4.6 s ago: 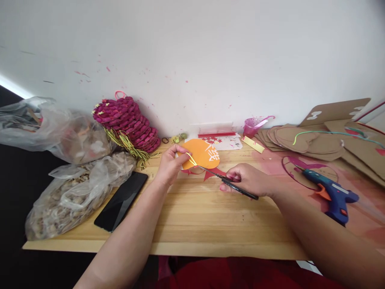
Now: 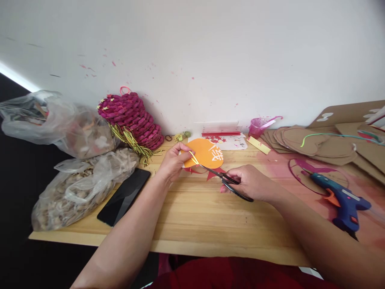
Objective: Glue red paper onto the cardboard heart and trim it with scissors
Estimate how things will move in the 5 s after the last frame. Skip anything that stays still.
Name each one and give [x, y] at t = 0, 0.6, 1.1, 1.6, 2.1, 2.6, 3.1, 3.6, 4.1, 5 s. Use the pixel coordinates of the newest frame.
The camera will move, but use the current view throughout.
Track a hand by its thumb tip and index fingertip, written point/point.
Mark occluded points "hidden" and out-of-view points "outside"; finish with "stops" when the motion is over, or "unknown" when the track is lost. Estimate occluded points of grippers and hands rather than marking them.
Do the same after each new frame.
orange and red cardboard heart: [203, 154] [202, 154] [202, 151] [208, 149] [215, 152] [212, 149] [210, 148] [201, 141] [201, 149] [202, 149]
black scissors: [226, 180] [226, 180] [226, 179] [234, 168] [236, 168] [234, 166] [241, 160] [234, 171] [229, 177] [227, 176]
left hand: [197, 154]/[187, 151] [196, 153]/[186, 151] [197, 152]/[187, 151] [204, 153]/[194, 153] [214, 161]/[203, 160] [210, 158]/[199, 158] [208, 156]/[197, 156] [197, 148]/[187, 148] [196, 150]/[187, 145] [196, 151]/[188, 146]
right hand: [223, 185]/[223, 190] [222, 185]/[222, 190] [221, 186]/[225, 189] [221, 166]/[223, 170] [221, 164]/[226, 169] [221, 162]/[222, 168] [226, 160]/[227, 165] [222, 175]/[231, 179] [223, 186]/[233, 185] [222, 183]/[229, 184]

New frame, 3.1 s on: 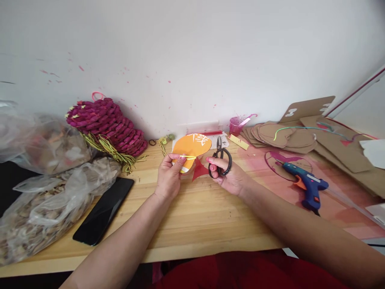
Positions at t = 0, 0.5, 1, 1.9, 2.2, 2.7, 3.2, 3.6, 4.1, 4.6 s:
orange and red cardboard heart: [191, 149] [181, 143] [183, 151] [183, 151] [183, 151] [183, 151] [183, 152] [182, 149] [183, 146] [203, 159]
black scissors: [220, 158] [216, 169] [212, 175] [210, 175] [210, 175] [210, 174] [210, 174] [210, 173] [224, 159] hidden
left hand: [188, 157]/[179, 158] [177, 150]/[169, 151] [177, 153]/[169, 149] [177, 153]/[170, 149] [177, 154]/[170, 149] [178, 153]/[170, 149] [178, 154]/[171, 150] [177, 152]/[170, 148] [177, 152]/[176, 149] [185, 165]/[194, 154]
right hand: [206, 159]/[209, 164] [205, 174]/[214, 177] [207, 184]/[217, 182] [205, 182]/[212, 182] [206, 181]/[211, 182] [205, 180]/[217, 180] [208, 178]/[213, 181] [208, 178]/[215, 179] [225, 161]/[232, 164] [212, 162]/[206, 155]

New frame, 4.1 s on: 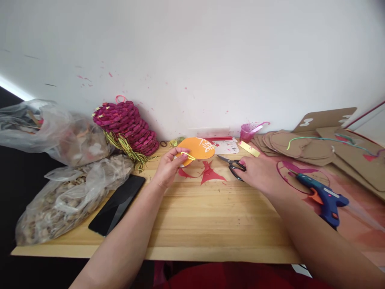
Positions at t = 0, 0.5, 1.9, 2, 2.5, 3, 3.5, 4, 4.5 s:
orange and red cardboard heart: [195, 149] [214, 163] [223, 151] [231, 144] [261, 131] [246, 140] [244, 142] [239, 145] [243, 143]
black scissors: [233, 165] hidden [249, 172] stops
left hand: [190, 154]/[188, 152] [198, 168]/[206, 158] [217, 179]/[209, 181] [215, 178]/[208, 181] [202, 164]/[199, 167] [202, 157]/[201, 158] [203, 168]/[207, 170] [190, 164]/[191, 160] [183, 179]/[182, 174]
right hand: [235, 167]/[242, 171] [223, 166]/[218, 159] [231, 155]/[232, 149] [238, 148]/[241, 143] [271, 132]/[272, 130] [256, 139]/[256, 140] [255, 139]/[254, 139] [250, 142]/[249, 141] [253, 140]/[254, 139]

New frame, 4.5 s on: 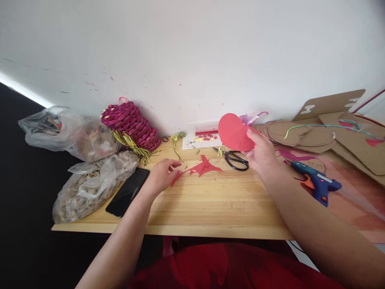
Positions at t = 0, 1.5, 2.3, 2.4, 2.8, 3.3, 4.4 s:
orange and red cardboard heart: [236, 134] [209, 162] [228, 144] [229, 144] [232, 141] [235, 140] [231, 142]
red paper scraps: [203, 167] hidden [200, 164] [190, 159] [197, 169] [203, 165] [204, 172]
left hand: [182, 169]/[181, 165] [205, 169]/[208, 169] [199, 163]/[200, 165] [190, 158]/[192, 159] [199, 172]/[199, 169] [199, 168]/[206, 164] [200, 174]/[207, 172]
right hand: [245, 130]/[247, 129] [217, 152]/[211, 150] [236, 136]/[236, 134] [237, 136]/[236, 134] [241, 133]/[240, 132] stops

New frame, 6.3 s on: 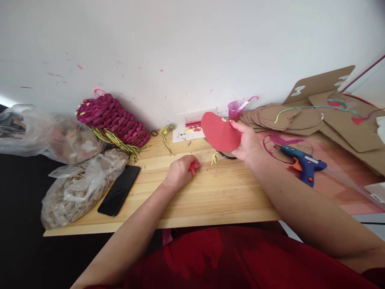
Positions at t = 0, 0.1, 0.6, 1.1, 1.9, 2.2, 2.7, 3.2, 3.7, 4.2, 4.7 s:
red paper scraps: [194, 166] [183, 160] [178, 164] [185, 165] [188, 158] [188, 152] [183, 152] [161, 151] [163, 152] [166, 154] [182, 155]
left hand: [188, 167]/[196, 164] [184, 163]/[189, 161] [179, 165]/[183, 164] [183, 165]/[188, 164] [185, 160]/[191, 157] [187, 153]/[190, 151] [183, 154]/[186, 152] [173, 149]/[168, 153] [177, 150]/[174, 147] [174, 146]/[173, 147] [180, 158]/[186, 151]

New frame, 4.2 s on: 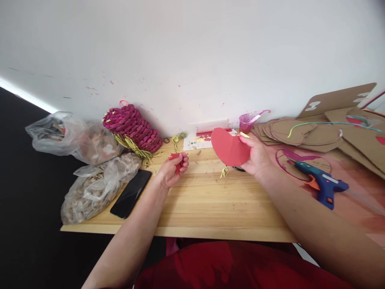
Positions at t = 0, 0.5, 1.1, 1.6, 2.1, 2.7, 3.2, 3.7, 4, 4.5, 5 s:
orange and red cardboard heart: [230, 149] [230, 149] [230, 149] [229, 154] [229, 154] [228, 153] [225, 153] [216, 159] [217, 165] [212, 166] [210, 169]
red paper scraps: [177, 161] [192, 164] [188, 161] outside [55, 139] [87, 139] stops
left hand: [185, 155]/[185, 156] [189, 166]/[196, 160] [189, 164]/[191, 162] [36, 126]/[38, 132] unknown
right hand: [238, 136]/[239, 136] [237, 137]/[240, 137] [237, 137]/[237, 135] [232, 142]/[231, 135] [232, 141]/[232, 135] [234, 141]/[232, 135] [233, 138]/[231, 136] [229, 140]/[228, 149] [224, 145]/[229, 158] [223, 147]/[230, 159] [221, 148]/[229, 160]

